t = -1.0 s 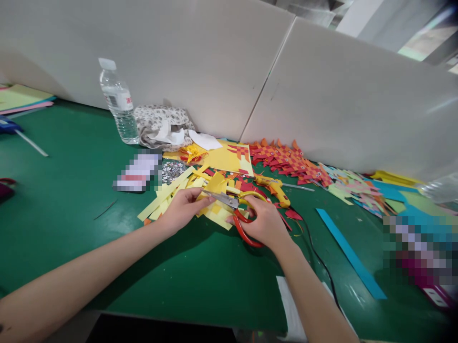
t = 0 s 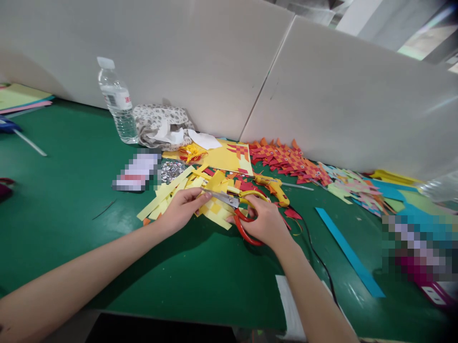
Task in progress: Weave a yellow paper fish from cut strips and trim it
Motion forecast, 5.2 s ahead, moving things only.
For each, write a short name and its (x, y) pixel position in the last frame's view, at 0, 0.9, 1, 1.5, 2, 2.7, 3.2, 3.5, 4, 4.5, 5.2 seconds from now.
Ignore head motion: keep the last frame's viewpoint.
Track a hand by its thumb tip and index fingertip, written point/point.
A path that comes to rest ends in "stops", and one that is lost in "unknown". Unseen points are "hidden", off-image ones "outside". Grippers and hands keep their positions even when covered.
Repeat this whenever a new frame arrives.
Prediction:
scissors with red and yellow handles: (238, 204) (252, 196) (252, 196) (238, 202) (236, 205) (235, 206) (235, 207) (235, 207) (236, 207) (241, 202) (258, 196)
woven yellow paper fish: (216, 197) (221, 212) (221, 212) (207, 186) (214, 194) (215, 202) (215, 203) (215, 203) (216, 202) (213, 196) (224, 216)
left hand: (214, 195)/(205, 208) (221, 209)/(204, 221) (221, 209)/(205, 220) (207, 184)/(208, 184) (213, 197)/(212, 199) (214, 200)/(212, 206) (212, 200)/(211, 206) (214, 200)/(213, 204) (213, 199)/(212, 206) (210, 191)/(208, 197) (223, 212)/(204, 220)
right hand: (232, 217)/(241, 206) (234, 204)/(241, 199) (235, 203)/(241, 199) (232, 213)/(241, 202) (229, 216)/(239, 203) (227, 219)/(241, 210) (227, 221)/(244, 213) (227, 221)/(245, 213) (229, 220)/(244, 212) (232, 215)/(247, 208) (235, 212)/(250, 200)

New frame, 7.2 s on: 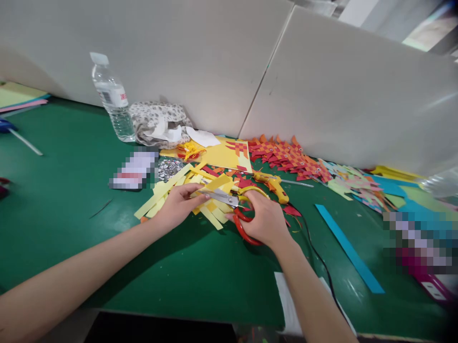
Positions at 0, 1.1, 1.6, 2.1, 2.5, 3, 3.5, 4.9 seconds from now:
scissors with red and yellow handles: (238, 204) (237, 204) (237, 204) (238, 203) (253, 193) (245, 197) (245, 198) (239, 196)
woven yellow paper fish: (213, 198) (213, 198) (213, 199) (213, 198) (209, 192) (220, 215) (219, 217) (202, 186)
left hand: (213, 197)/(211, 195) (212, 198)/(211, 194) (212, 197)/(210, 197) (212, 196)/(211, 195) (207, 188)/(206, 192) (221, 209)/(219, 219) (222, 210)/(218, 221) (195, 177)/(197, 178)
right hand: (230, 214)/(241, 198) (227, 216)/(244, 210) (229, 215)/(244, 210) (231, 213)/(244, 205) (237, 200)/(256, 203) (225, 214)/(235, 200) (223, 214)/(231, 198) (226, 206)/(244, 207)

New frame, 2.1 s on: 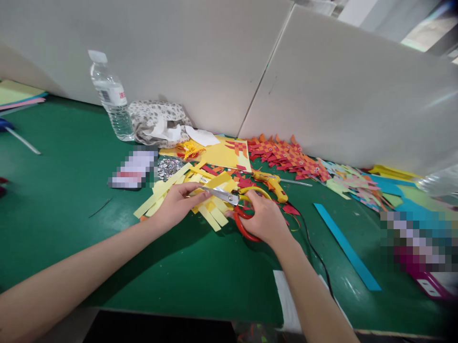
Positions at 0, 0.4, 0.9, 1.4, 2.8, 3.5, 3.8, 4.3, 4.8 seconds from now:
scissors with red and yellow handles: (238, 202) (252, 192) (244, 196) (244, 197) (238, 195) (231, 201) stops
woven yellow paper fish: (213, 197) (209, 191) (219, 214) (219, 216) (202, 185) (187, 173) (189, 174) (193, 180) (195, 181)
left hand: (212, 195)/(211, 194) (206, 187)/(205, 191) (221, 207)/(218, 218) (221, 208)/(218, 220) (194, 176)/(196, 177) (192, 176)/(189, 169) (197, 179)/(193, 174) (206, 186)/(201, 177) (206, 187)/(206, 180)
right hand: (230, 212)/(243, 204) (236, 199)/(255, 202) (224, 212)/(234, 199) (223, 213)/(231, 197) (225, 205)/(243, 206) (224, 209)/(236, 203) stops

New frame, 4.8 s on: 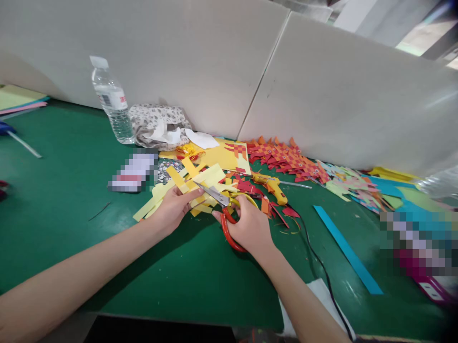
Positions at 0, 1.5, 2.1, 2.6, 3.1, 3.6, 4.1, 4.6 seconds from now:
scissors with red and yellow handles: (227, 205) (227, 206) (226, 206) (226, 207) (226, 207) (226, 207) (226, 207) (248, 195)
left hand: (205, 190)/(205, 183) (205, 190)/(206, 182) (203, 185)/(206, 181) (205, 188)/(204, 183) (205, 187)/(204, 180) (205, 187)/(206, 181) (204, 186)/(204, 180) (199, 182)/(193, 180)
right hand: (220, 213)/(233, 208) (219, 215)/(235, 212) (219, 213)/(233, 211) (215, 216)/(233, 211) (215, 216)/(234, 214) (215, 217)/(235, 215) (216, 215)/(235, 214) (234, 198)/(248, 203)

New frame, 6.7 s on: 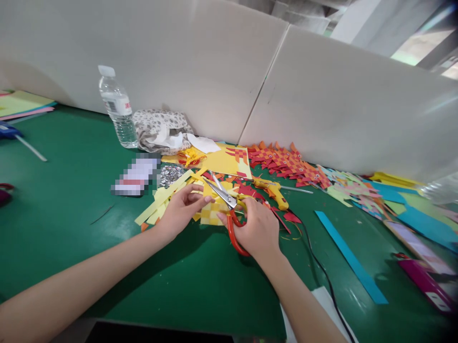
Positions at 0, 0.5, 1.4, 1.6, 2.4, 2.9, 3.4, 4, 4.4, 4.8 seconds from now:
scissors with red and yellow handles: (233, 206) (229, 207) (243, 201) (235, 204) (227, 210) (227, 211) (227, 211) (243, 203) (246, 200) (251, 197)
woven yellow paper fish: (213, 205) (213, 208) (211, 197) (212, 198) (214, 205) (214, 205) (213, 210) (216, 212) (204, 194) (203, 231)
left hand: (213, 196)/(206, 193) (210, 194)/(208, 195) (204, 191)/(198, 188) (207, 193)/(201, 190) (210, 195)/(207, 194) (209, 194)/(207, 195) (213, 199)/(211, 199) (217, 214)/(215, 197) (197, 186)/(188, 171) (218, 221)/(218, 208)
right hand: (225, 213)/(241, 208) (221, 215)/(237, 211) (232, 208)/(248, 204) (227, 212)/(242, 210) (220, 219)/(233, 219) (219, 218)/(235, 222) (219, 218)/(235, 223) (231, 207)/(246, 218) (233, 206)/(248, 215) (232, 208)/(242, 214)

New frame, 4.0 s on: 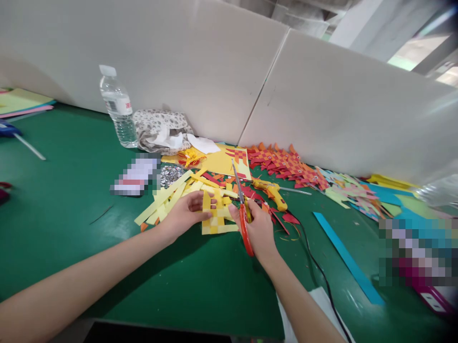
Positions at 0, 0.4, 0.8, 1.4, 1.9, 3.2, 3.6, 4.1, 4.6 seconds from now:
scissors with red and yellow handles: (243, 204) (246, 201) (250, 198) (261, 199) (259, 200) (227, 213) stops
woven yellow paper fish: (215, 212) (204, 195) (203, 232) (212, 209) (220, 187) (190, 177) stops
left hand: (216, 214)/(214, 198) (197, 187)/(188, 172) (218, 221)/(218, 208) (217, 216)/(226, 221) (216, 222)/(221, 200) (204, 192)/(195, 184) (201, 193)/(191, 185) (205, 196)/(194, 189) (205, 195)/(197, 186)
right hand: (231, 208)/(246, 219) (233, 206)/(247, 216) (231, 209)/(241, 215) (237, 205)/(249, 207) (234, 208)/(244, 209) (217, 223)/(229, 217) (213, 224)/(228, 218) (214, 224)/(228, 219) (216, 223)/(230, 223)

